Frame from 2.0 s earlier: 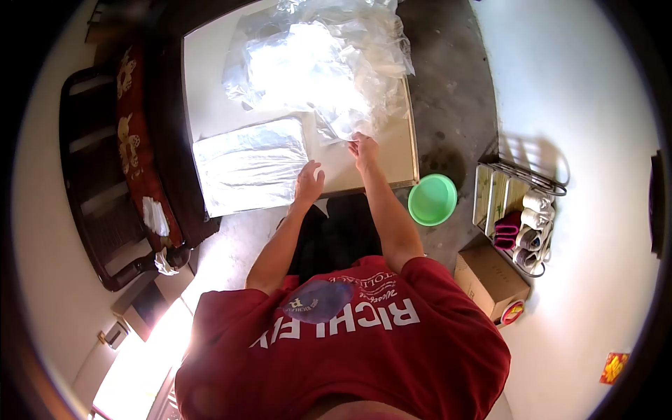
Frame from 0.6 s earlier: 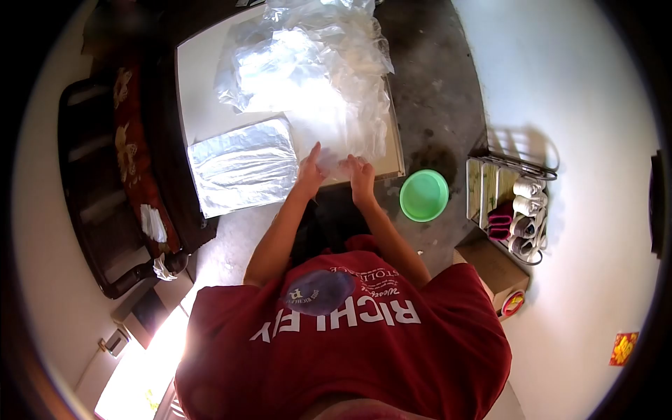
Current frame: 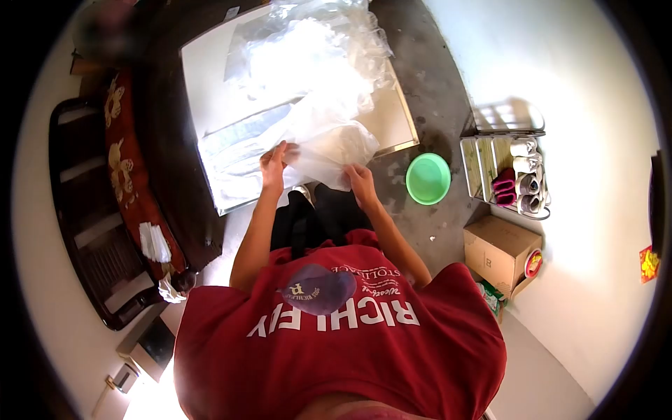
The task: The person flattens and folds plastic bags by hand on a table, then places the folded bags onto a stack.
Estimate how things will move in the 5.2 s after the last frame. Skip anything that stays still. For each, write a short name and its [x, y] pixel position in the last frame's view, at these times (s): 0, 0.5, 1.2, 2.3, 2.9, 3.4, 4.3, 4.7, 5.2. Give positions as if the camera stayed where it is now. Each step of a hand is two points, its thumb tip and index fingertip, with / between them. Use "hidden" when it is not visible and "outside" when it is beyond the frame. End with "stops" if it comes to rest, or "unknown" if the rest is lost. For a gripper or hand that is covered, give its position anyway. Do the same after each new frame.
clear plastic bag: [323, 141] [287, 177] [260, 176] [240, 146] [261, 155] stops
stack of flattened clear plastic bags: [244, 160] [244, 160] [244, 160] [244, 160] [244, 160] [244, 160] [259, 156] stops
left hand: [284, 143]/[291, 145] [240, 182]/[247, 180] [208, 192]/[211, 189] [199, 175]/[204, 171] [225, 199]/[228, 198] [225, 205]/[225, 205] [249, 171]/[238, 157] [254, 165]/[243, 149] [256, 153]/[248, 135]
right hand: [346, 167]/[342, 174] [313, 201]/[311, 207] [311, 160]/[313, 165] [301, 131]/[298, 134] [315, 156]/[319, 159] [319, 160]/[325, 163] [293, 152]/[301, 140] [298, 134]/[297, 116] [272, 139]/[272, 121]

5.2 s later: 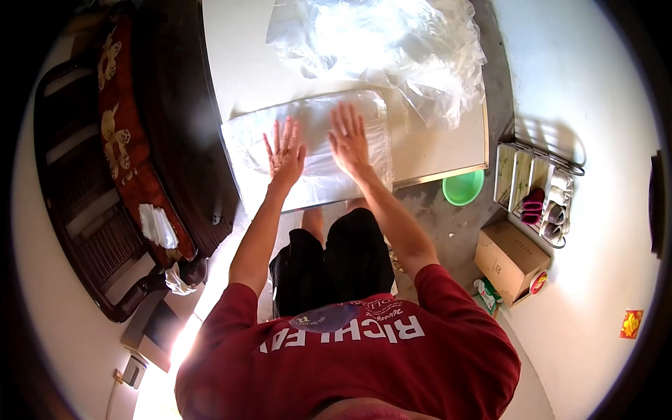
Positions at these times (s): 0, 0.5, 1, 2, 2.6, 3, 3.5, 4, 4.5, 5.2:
stack of flattened clear plastic bags: [312, 150] [308, 150] [310, 150] [301, 152] [309, 149] [308, 146] [310, 146] [309, 161] [302, 148] [296, 136]
left hand: [305, 146]/[297, 123] [281, 138]/[263, 120] [278, 166]/[263, 149] [262, 140]/[240, 123] [263, 200]/[245, 199] [257, 188]/[242, 191] [255, 193]/[253, 199] [248, 212]/[252, 213] [224, 185]/[230, 184] [214, 149]/[226, 153]
right hand: [330, 133]/[334, 109] [332, 129]/[338, 107] [360, 157]/[362, 138] [331, 121]/[337, 101] [382, 170]/[397, 165] [376, 161]/[387, 163] [382, 170]/[386, 172] [394, 175]/[394, 173] [389, 135]/[386, 135] [365, 99]/[370, 101]

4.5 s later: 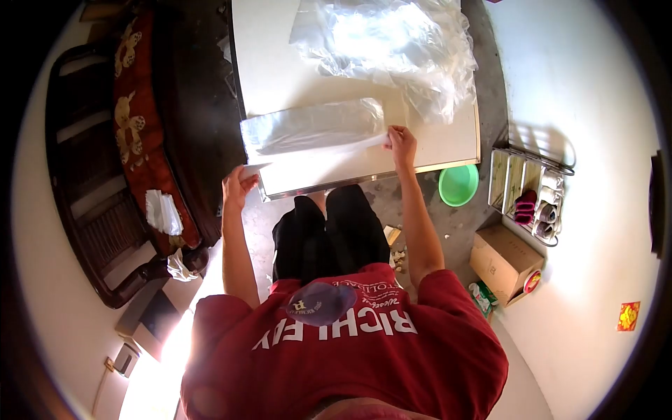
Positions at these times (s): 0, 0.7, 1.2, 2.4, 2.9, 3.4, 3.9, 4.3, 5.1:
stack of flattened clear plastic bags: [314, 136] [308, 123] [311, 121] [320, 120] [320, 123] [314, 123] [270, 123] [266, 129] [286, 140]
left hand: [240, 166]/[245, 168] [231, 135]/[242, 140] [289, 133]/[279, 115] [316, 137]/[308, 116] unknown
right hand: [391, 128]/[389, 129] [371, 97]/[375, 100] [330, 127]/[334, 107] [374, 132]/[394, 121] [374, 131]/[387, 131] [369, 129]/[368, 132] [268, 137]/[279, 138] [276, 135]/[287, 134] [310, 151]/[314, 149]

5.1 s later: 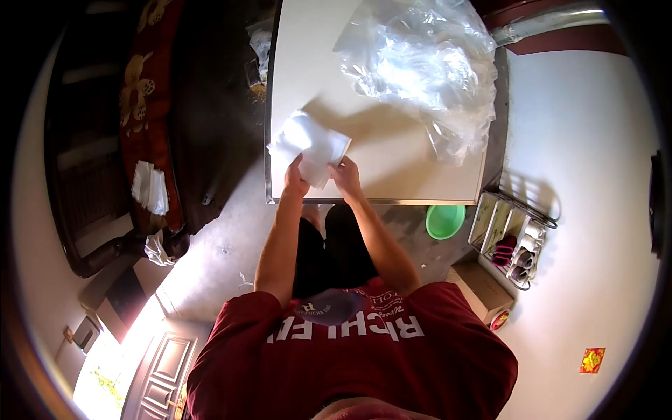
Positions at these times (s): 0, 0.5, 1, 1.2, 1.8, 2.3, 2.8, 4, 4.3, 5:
stack of flattened clear plastic bags: [309, 147] [286, 178] [246, 222] [225, 234] [169, 214] [157, 191] [151, 187] stops
left hand: [298, 151]/[309, 151] [255, 191]/[259, 183] [236, 258]/[237, 253] [216, 265]/[217, 261] [166, 244]/[169, 240] [163, 217]/[166, 213] [166, 216]/[172, 212] [264, 245]/[268, 244] [312, 253]/[314, 252] [383, 216]/[385, 217]
right hand: [327, 163]/[330, 162] [318, 196]/[318, 189] [255, 203]/[258, 197] [220, 219]/[223, 211] [165, 195]/[161, 187] [152, 178]/[150, 167] [156, 188]/[157, 184] [291, 266]/[289, 262] [334, 279]/[330, 275] [393, 243]/[389, 242]

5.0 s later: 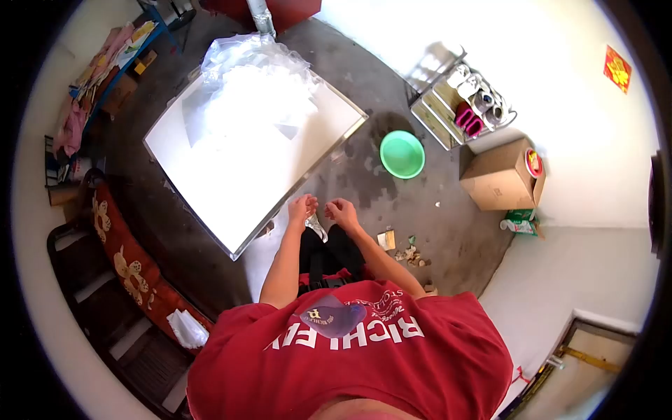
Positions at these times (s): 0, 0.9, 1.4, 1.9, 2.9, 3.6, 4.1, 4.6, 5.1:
clear plastic bag: hidden [289, 112] [286, 111] [289, 100] [283, 139] [258, 176] [248, 196] [241, 191] [244, 197]
left hand: [305, 196]/[310, 196] [290, 136]/[293, 139] [292, 132]/[297, 134] [287, 119]/[292, 121] [266, 159]/[273, 156] [239, 230]/[242, 232] [226, 244]/[229, 246] [253, 204]/[238, 195] unknown
right hand: [329, 204]/[328, 207] [310, 126]/[308, 125] [308, 115]/[304, 109] [309, 122]/[306, 117] [306, 133]/[303, 133] [285, 181]/[287, 186] [278, 208]/[283, 214] [275, 163]/[276, 149] [264, 159]/[275, 175]

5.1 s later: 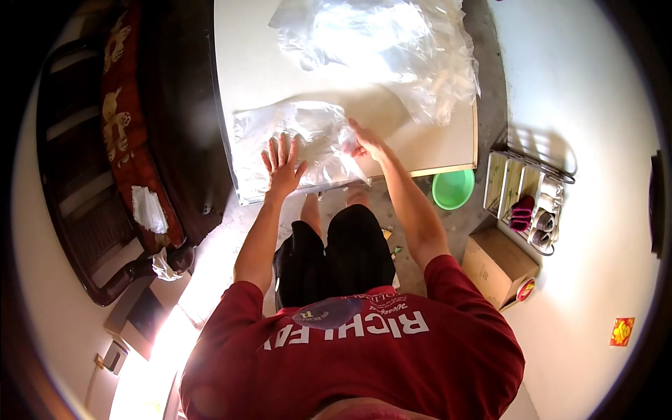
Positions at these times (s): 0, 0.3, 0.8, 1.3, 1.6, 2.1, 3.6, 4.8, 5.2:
clear plastic bag: [299, 147] [301, 144] [303, 147] [293, 143] [288, 144] [291, 150] [325, 136] stops
clear plastic bag: hidden hidden hidden hidden hidden hidden [360, 57] [387, 51] [388, 88]
right hand: [351, 116]/[349, 138] [343, 123]/[346, 125] [358, 129]/[366, 113] [329, 131]/[333, 109] [328, 132]/[327, 110] [340, 161]/[344, 141] [390, 123]/[393, 112] [428, 97]/[432, 93] [412, 136]/[411, 130]

